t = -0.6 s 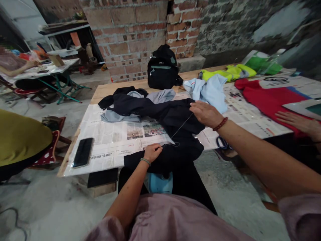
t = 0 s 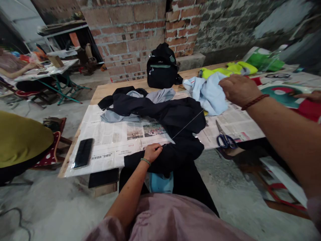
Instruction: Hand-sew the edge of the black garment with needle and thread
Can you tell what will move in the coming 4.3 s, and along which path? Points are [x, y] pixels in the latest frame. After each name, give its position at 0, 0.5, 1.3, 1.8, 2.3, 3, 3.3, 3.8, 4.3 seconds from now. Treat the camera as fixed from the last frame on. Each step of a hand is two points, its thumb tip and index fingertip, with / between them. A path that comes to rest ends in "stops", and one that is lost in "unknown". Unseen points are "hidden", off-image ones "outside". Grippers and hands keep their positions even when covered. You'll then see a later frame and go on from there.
sewing needle with thread: [207, 102] [216, 98] [221, 96] [182, 135] [175, 144] [173, 145] [172, 146] [166, 147] [168, 148]
left hand: [162, 147]/[163, 148] [162, 147]/[163, 148] [162, 147]/[163, 148] [162, 147]/[163, 148] [159, 149]/[162, 148] [158, 151]/[159, 148] stops
right hand: [223, 86]/[218, 86] [240, 69]/[238, 70] [258, 50]/[257, 53] [183, 125]/[181, 124] [179, 138]/[177, 137] unknown

